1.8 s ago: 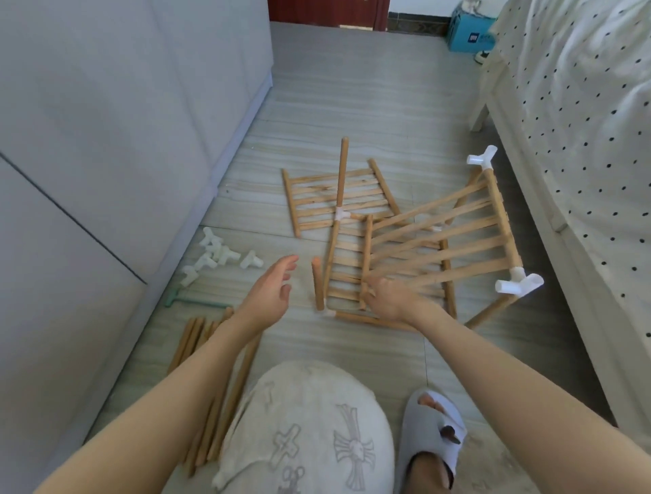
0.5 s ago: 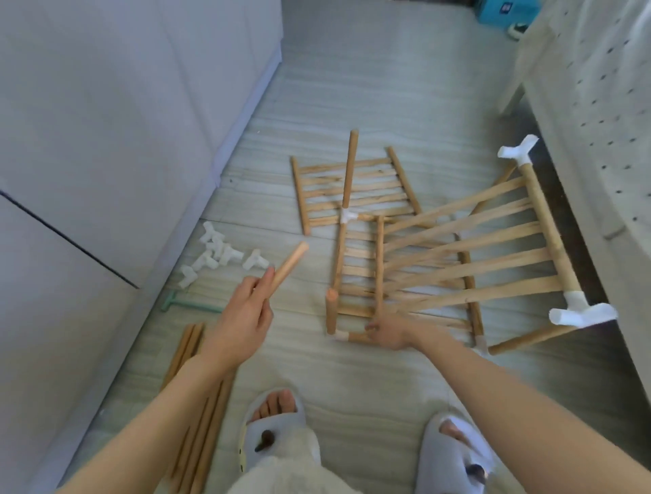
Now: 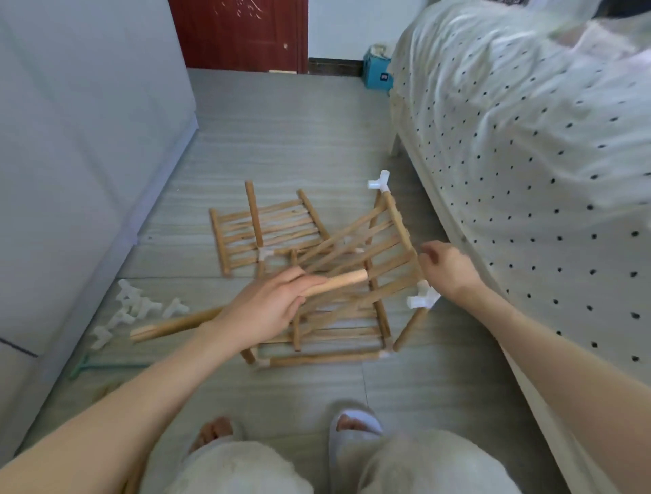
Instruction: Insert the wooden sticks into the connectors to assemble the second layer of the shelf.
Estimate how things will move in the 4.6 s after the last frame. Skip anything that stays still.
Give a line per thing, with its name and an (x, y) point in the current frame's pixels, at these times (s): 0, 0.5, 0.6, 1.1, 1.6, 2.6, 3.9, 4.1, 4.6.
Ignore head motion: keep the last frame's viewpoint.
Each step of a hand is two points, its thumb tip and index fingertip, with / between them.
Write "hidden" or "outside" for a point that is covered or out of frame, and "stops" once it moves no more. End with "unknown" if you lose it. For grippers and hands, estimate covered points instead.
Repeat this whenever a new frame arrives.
partly assembled wooden slatted shelf: (341, 280) (341, 271) (341, 268) (344, 265) (344, 263) (337, 268) (307, 260) stops
wooden stick: (249, 306) (318, 313) (318, 314) (322, 310) (324, 314) (324, 309) (308, 306) stops
white plastic connector: (176, 308) (176, 308) (176, 308) (176, 308) (176, 308) (176, 308) (176, 308) (180, 308) (193, 323)
left hand: (301, 299)/(325, 278) (355, 312)/(376, 295) (354, 314)/(374, 296) (376, 311)/(380, 295) (380, 305)/(384, 306) (259, 316)/(262, 312) (170, 315)/(170, 289) (176, 319)/(176, 300) (194, 331)/(191, 313)
right hand: (419, 250)/(419, 245) (422, 284)/(419, 269) (422, 283)/(412, 266) (421, 257)/(402, 263) (418, 259)/(403, 260) (317, 309)/(312, 298) (202, 305)/(209, 312) (202, 305)/(208, 313) (199, 310)/(207, 312)

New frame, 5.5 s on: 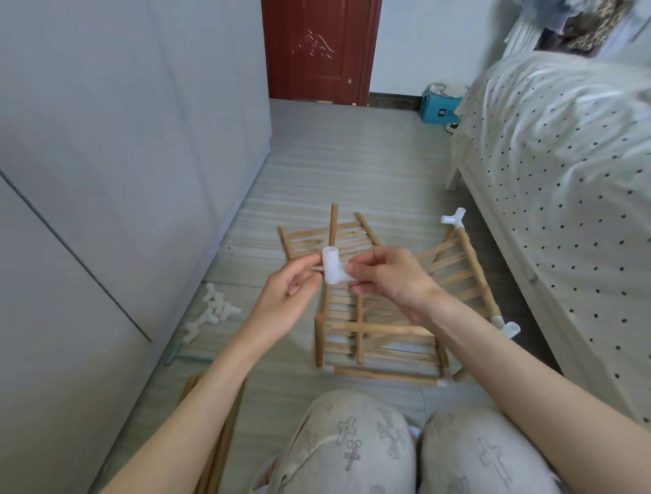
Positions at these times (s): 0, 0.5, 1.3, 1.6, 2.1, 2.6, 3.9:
partly assembled wooden slatted shelf: (407, 306) (407, 306) (407, 306) (420, 301) (414, 294) (413, 293) (411, 285)
white plastic connector: (335, 267) (338, 290) (323, 308) (326, 308) (326, 309) (333, 316) (321, 311)
left hand: (324, 275)/(331, 253) (328, 282)/(339, 269) (321, 309)/(314, 304) (322, 306)/(316, 301) (322, 313)/(318, 308) (322, 297)/(336, 293) (327, 302)/(330, 302)
right hand: (342, 267)/(346, 268) (351, 277)/(346, 271) (371, 299)/(363, 298) (370, 301)/(361, 302) (351, 328)/(351, 319) (348, 326)/(352, 322) (354, 322)/(357, 316)

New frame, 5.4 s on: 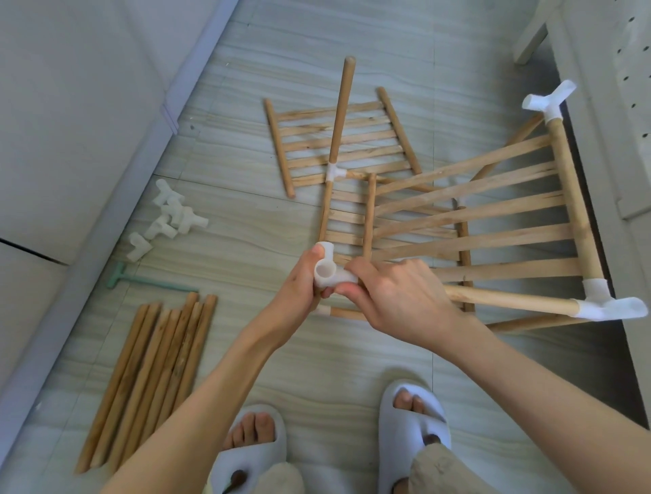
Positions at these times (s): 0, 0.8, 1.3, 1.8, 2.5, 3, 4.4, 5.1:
partly assembled wooden slatted shelf: (453, 219) (453, 214) (454, 215) (456, 238) (458, 243) (455, 234) (476, 250) (480, 251)
wooden stick: (463, 293) (465, 303) (466, 301) (464, 332) (460, 341) (481, 346) (480, 376) (470, 371)
white plastic connector: (330, 270) (333, 290) (332, 283) (320, 303) (316, 310) (323, 316) (320, 305) (318, 304)
left hand: (326, 243)/(335, 275) (335, 258)/(336, 285) (331, 254)/(335, 281) (318, 270)/(322, 302) (316, 279)/(323, 311) (318, 284)/(324, 310) (298, 237)/(325, 238) (304, 231)/(319, 229)
right hand: (339, 279)/(358, 277) (337, 299)/(363, 296) (331, 299)/(355, 283) (363, 252)/(368, 274) (399, 291)/(397, 300) (367, 286)/(368, 269) (340, 333)/(361, 247) (312, 327)/(337, 248)

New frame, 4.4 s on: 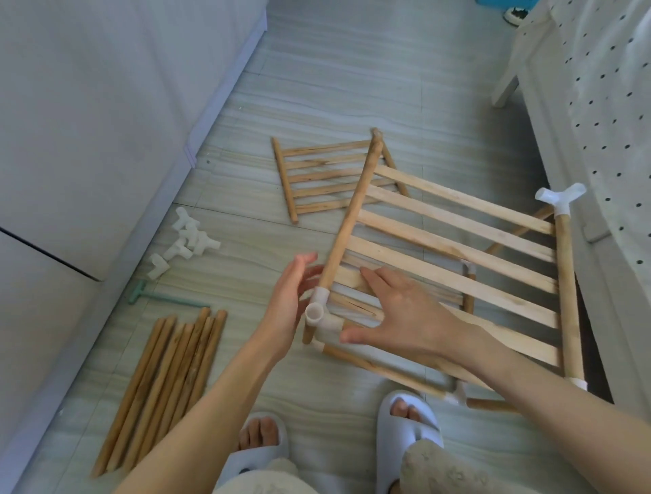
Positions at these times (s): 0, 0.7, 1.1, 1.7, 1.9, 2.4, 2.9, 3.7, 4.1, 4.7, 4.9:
partly assembled wooden slatted shelf: (448, 265) (451, 266) (447, 266) (448, 263) (448, 270) (447, 278) (416, 258) (400, 252) (403, 248) (406, 269) (401, 272)
wooden stick: (453, 369) (445, 364) (442, 365) (454, 354) (468, 363) (514, 365) (497, 321) (507, 239) (512, 232) (541, 273) (533, 276)
white plastic connector: (320, 313) (319, 311) (321, 311) (326, 317) (336, 336) (389, 382) (428, 376) (520, 339) hidden hidden hidden
left hand: (303, 255)/(325, 256) (308, 249)/(320, 249) (301, 247)/(314, 271) (316, 266)/(313, 268) (325, 277)/(317, 274) (374, 323)/(371, 315) (411, 369)/(394, 327) (319, 307)/(324, 288) (322, 312)/(325, 307) (302, 300)/(297, 262) (234, 313)/(231, 291)
right hand: (337, 332)/(356, 264) (314, 328)/(335, 265) (312, 325)/(336, 275) (322, 339)/(337, 269) (346, 358)/(350, 284) (447, 392)/(442, 323) (491, 346)/(489, 296) (520, 303)/(511, 261) (504, 271)/(505, 268) (421, 317)/(424, 289) (323, 317)/(325, 279)

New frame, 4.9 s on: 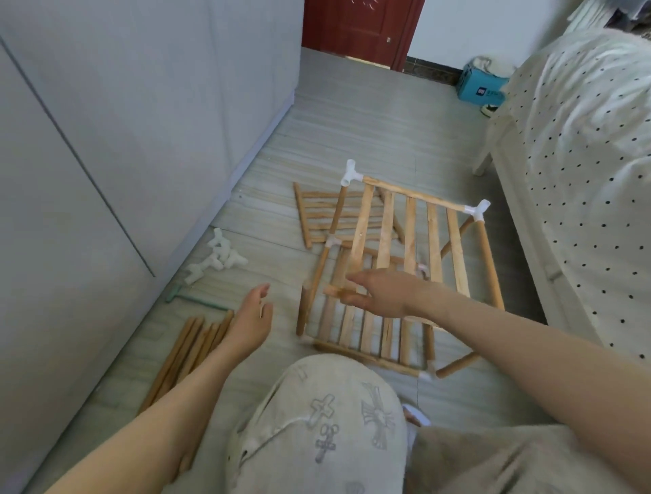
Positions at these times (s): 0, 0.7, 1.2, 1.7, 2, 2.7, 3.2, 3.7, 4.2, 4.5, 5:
partly assembled wooden slatted shelf: (402, 270) (395, 258) (401, 265) (427, 285) (437, 284) (425, 272) (422, 273) (423, 273) (421, 267) (417, 271) (404, 255)
wooden stick: (490, 270) (457, 254) (472, 248) (496, 239) (503, 234) (485, 229) (482, 229) (481, 230) (481, 232) (476, 227) (458, 216)
white plastic connector: hidden (485, 319) (513, 310) (554, 290) (563, 286) (537, 272) (533, 274) (529, 276) (527, 284) hidden hidden
wooden stick: (235, 361) (222, 373) (214, 373) (303, 311) (375, 277) (396, 287) (383, 292) (374, 292) (365, 279) (360, 278) (348, 263)
left hand: (269, 301)/(266, 286) (225, 376)/(218, 366) (229, 348)/(222, 346) (303, 315)/(304, 309) (345, 288)/(352, 285) (321, 205)/(324, 207) (320, 205)/(322, 210) (318, 207)/(327, 207) (315, 202)/(322, 201) (270, 253)/(274, 245) (243, 270)/(243, 251)
right hand: (345, 296)/(345, 275) (295, 289)/(297, 293) (311, 322)/(310, 320) (364, 315)/(369, 335) (368, 230)/(360, 249) (352, 247)/(349, 264) (343, 252)/(341, 269) (337, 242)/(332, 258) (335, 232)/(329, 250) (326, 211)/(328, 200) (314, 215)/(322, 198)

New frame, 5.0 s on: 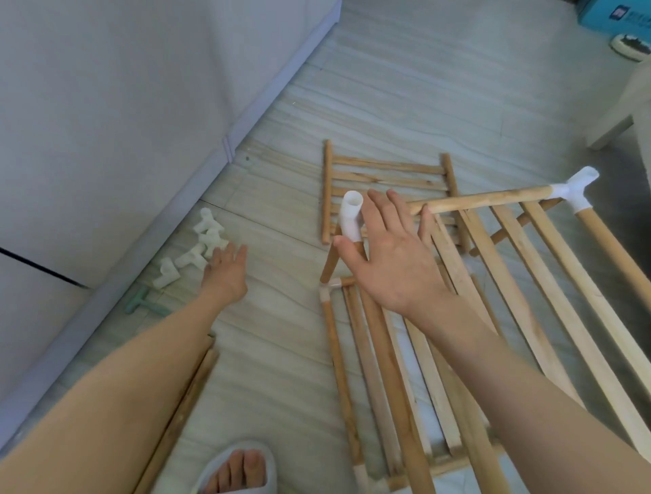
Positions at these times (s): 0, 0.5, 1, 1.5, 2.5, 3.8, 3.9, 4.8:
partly assembled wooden slatted shelf: (498, 331) (513, 361) (578, 487) (578, 487) (578, 487) (563, 451) (564, 455) (574, 462)
wooden stick: (626, 265) outside outside stops
wooden stick: (392, 372) (408, 421) outside stops
white plastic connector: (226, 259) (256, 289) (409, 452) hidden outside outside outside outside
left hand: (234, 274)/(238, 244) (249, 295)/(260, 275) (386, 435)/(442, 394) unknown
right hand: (338, 232)/(357, 195) (349, 246)/(371, 197) (436, 486)/(421, 459) unknown

